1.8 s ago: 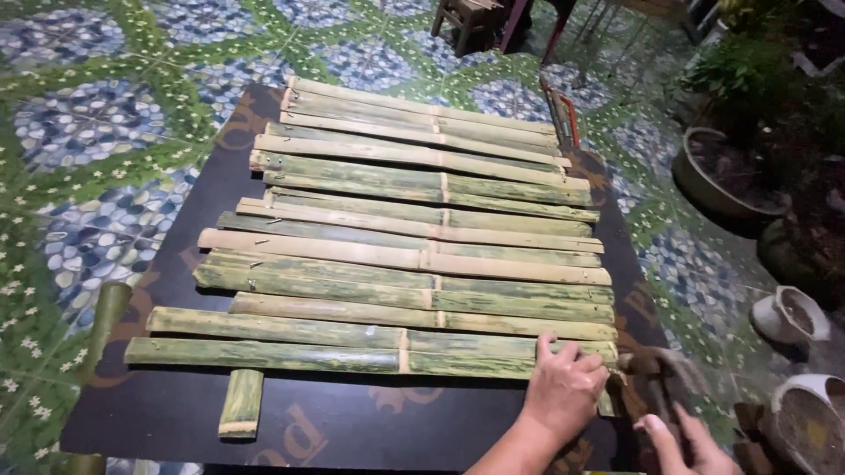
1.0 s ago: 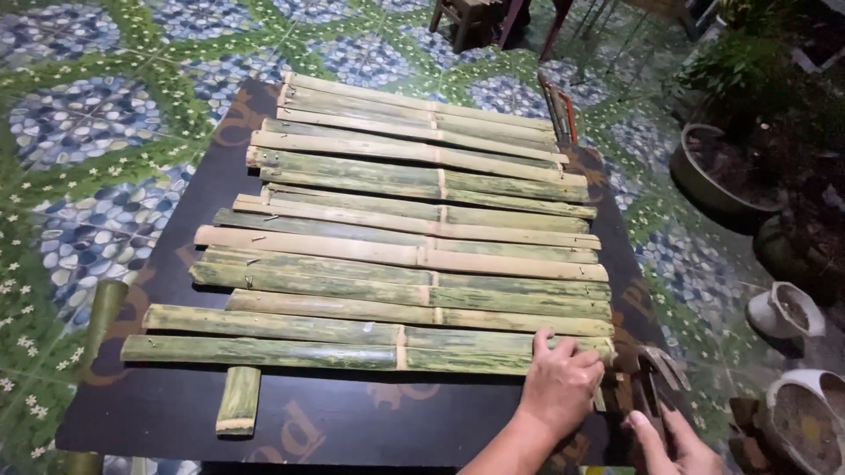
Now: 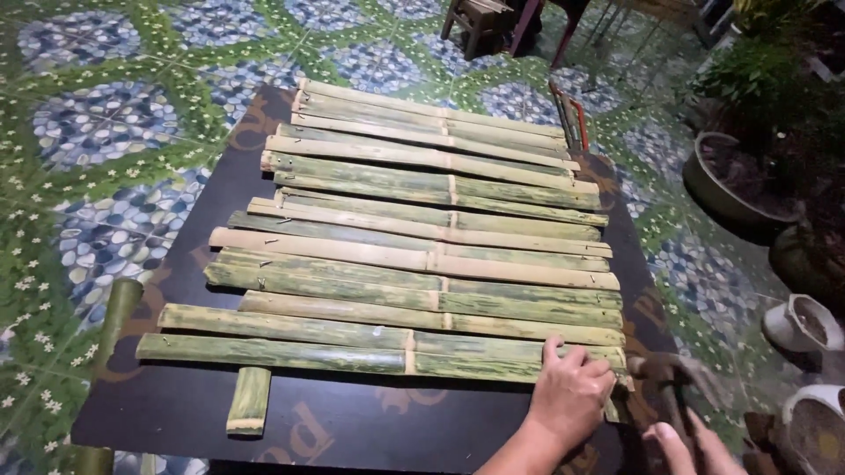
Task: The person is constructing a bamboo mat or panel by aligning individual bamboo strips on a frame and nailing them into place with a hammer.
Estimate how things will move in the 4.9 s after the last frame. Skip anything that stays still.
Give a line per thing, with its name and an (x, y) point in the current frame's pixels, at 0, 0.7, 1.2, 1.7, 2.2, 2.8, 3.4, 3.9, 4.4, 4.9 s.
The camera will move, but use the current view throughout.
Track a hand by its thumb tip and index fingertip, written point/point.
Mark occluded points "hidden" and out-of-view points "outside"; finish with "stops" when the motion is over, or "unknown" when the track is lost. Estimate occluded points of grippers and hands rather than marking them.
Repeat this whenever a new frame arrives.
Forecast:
claw hammer: (672, 393) (667, 400) (676, 401) (655, 401) (687, 397) (668, 395) (686, 395) (676, 401) (654, 395) (689, 386)
left hand: (609, 374)/(600, 388) (606, 373)/(600, 389) (603, 373)/(598, 390) (602, 377)/(600, 387) (598, 375)/(602, 389) (591, 378)/(594, 391) stops
right hand: (664, 429)/(670, 410) (661, 428)/(654, 429) (659, 429)/(665, 414) (655, 432)/(652, 426) (674, 422)/(661, 424) (663, 423)/(658, 407) (674, 421)/(669, 407) (667, 426)/(658, 413) (659, 427)/(647, 418) (678, 416)/(669, 407)

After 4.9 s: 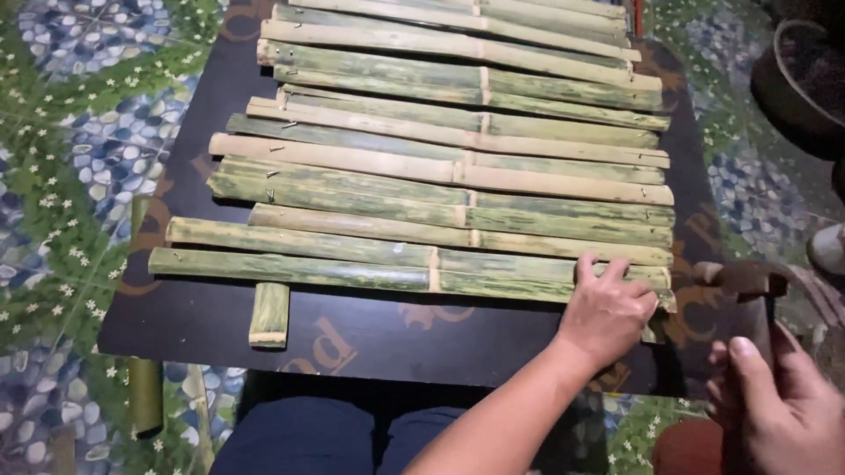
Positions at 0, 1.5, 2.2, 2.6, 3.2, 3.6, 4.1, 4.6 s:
claw hammer: (754, 314) (743, 324) (714, 330) (739, 324) (732, 326) (761, 332) (706, 327) (776, 333)
left hand: (633, 299)/(640, 309) (640, 300)/(645, 311) (650, 331)/(642, 301) (647, 323)/(644, 300) (643, 320)/(645, 299) (645, 316)/(651, 295) (643, 314)/(647, 297) (645, 317)/(653, 292)
right hand: (735, 344)/(723, 334) (725, 355)/(727, 368) (704, 357)/(701, 341) (723, 352)/(715, 345) (715, 357)/(708, 355) (736, 357)/(728, 350) (701, 362)/(711, 356) (747, 354)/(726, 369)

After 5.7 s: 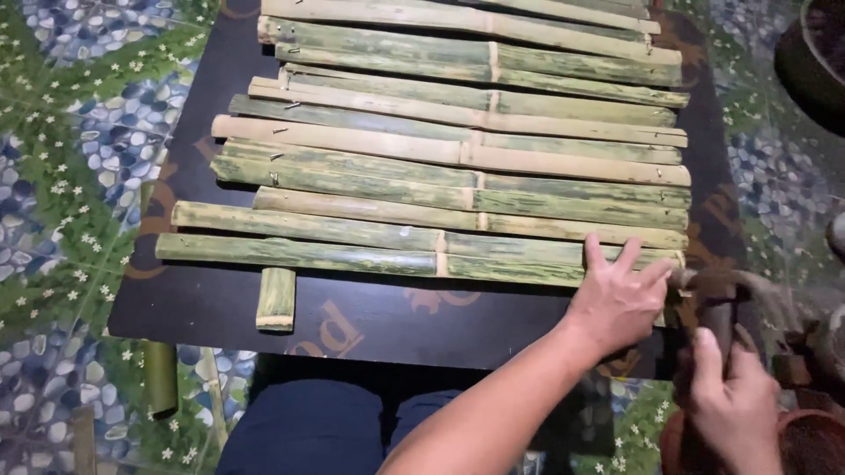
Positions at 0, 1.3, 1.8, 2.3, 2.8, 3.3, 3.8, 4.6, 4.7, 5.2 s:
claw hammer: (716, 311) (714, 304) (787, 324) (714, 310) (770, 325) (761, 323) (777, 327) (738, 306) (734, 309) (762, 311)
right hand: (713, 338)/(713, 380) (710, 339)/(709, 343) (748, 347)/(731, 356) (715, 334)/(715, 343) (727, 337)/(728, 348) (727, 340)/(722, 369) (754, 337)/(742, 364) (720, 320)/(698, 325) (718, 323)/(697, 326) (736, 325)/(717, 336)

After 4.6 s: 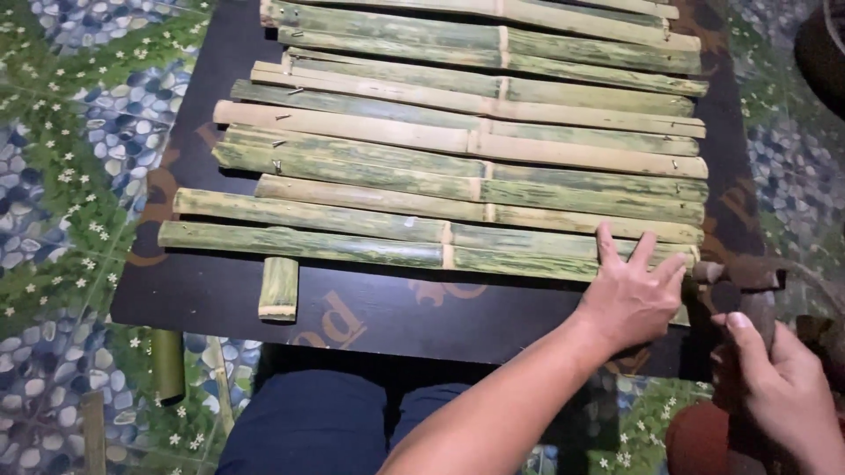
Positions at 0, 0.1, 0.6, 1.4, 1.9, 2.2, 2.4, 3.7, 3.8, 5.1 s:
claw hammer: (758, 303) (754, 306) (783, 309) (751, 303) (782, 303) (774, 301) (795, 310) (795, 307) (794, 307) (809, 305)
right hand: (738, 318)/(714, 322) (737, 320)/(713, 323) (755, 322)/(734, 333) (742, 319)/(738, 361) (748, 324)/(743, 360) (748, 316)/(739, 360) (731, 320)/(722, 356) (761, 319)/(750, 367) (754, 322)/(747, 360) (780, 325)/(761, 350)

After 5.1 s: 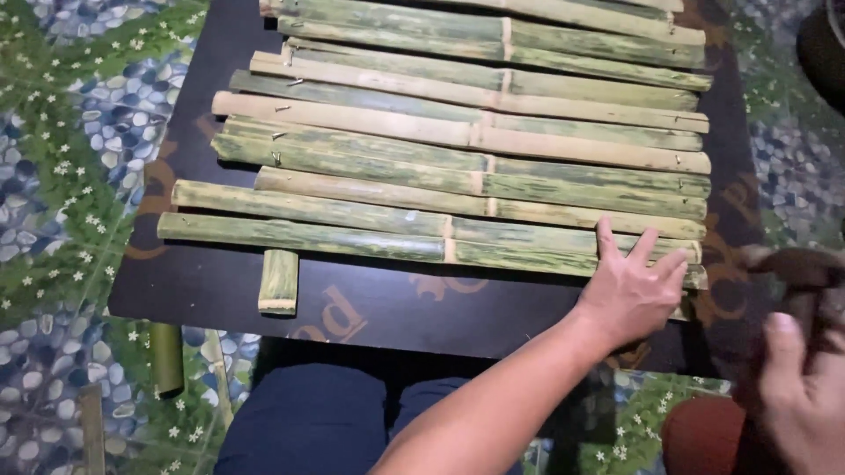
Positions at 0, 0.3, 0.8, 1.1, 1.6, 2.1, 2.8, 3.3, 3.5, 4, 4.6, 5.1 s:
claw hammer: (800, 301) (751, 306) (816, 301) (763, 303) (793, 309) (722, 300) (728, 299) (798, 313) (731, 303) (794, 308) (741, 306) (785, 313)
right hand: (772, 320)/(753, 345) (741, 326)/(749, 347) (779, 319)/(761, 340) (743, 325)/(745, 340) (752, 322)/(738, 333) (719, 320)/(727, 334) (721, 320)/(727, 334) (759, 328)/(760, 349) (718, 324)/(726, 345) (758, 326)/(758, 344) (726, 322)/(732, 340) (753, 328)/(758, 339)

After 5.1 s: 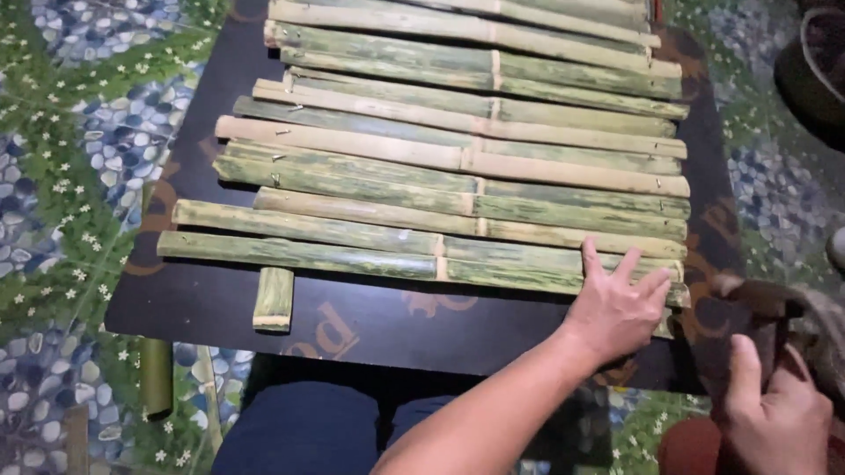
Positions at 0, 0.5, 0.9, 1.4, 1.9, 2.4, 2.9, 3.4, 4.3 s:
claw hammer: (767, 331) (768, 329) (774, 332) (708, 318) (754, 325) (716, 323) (742, 328) (762, 332) (712, 347)
right hand: (737, 346)/(743, 357) (734, 343)/(738, 354) (731, 344)/(738, 366) (701, 339)/(711, 346) (722, 338)/(730, 345) (710, 342)/(710, 363) (713, 344)/(720, 350) (728, 344)/(733, 352) (700, 385)/(720, 356)

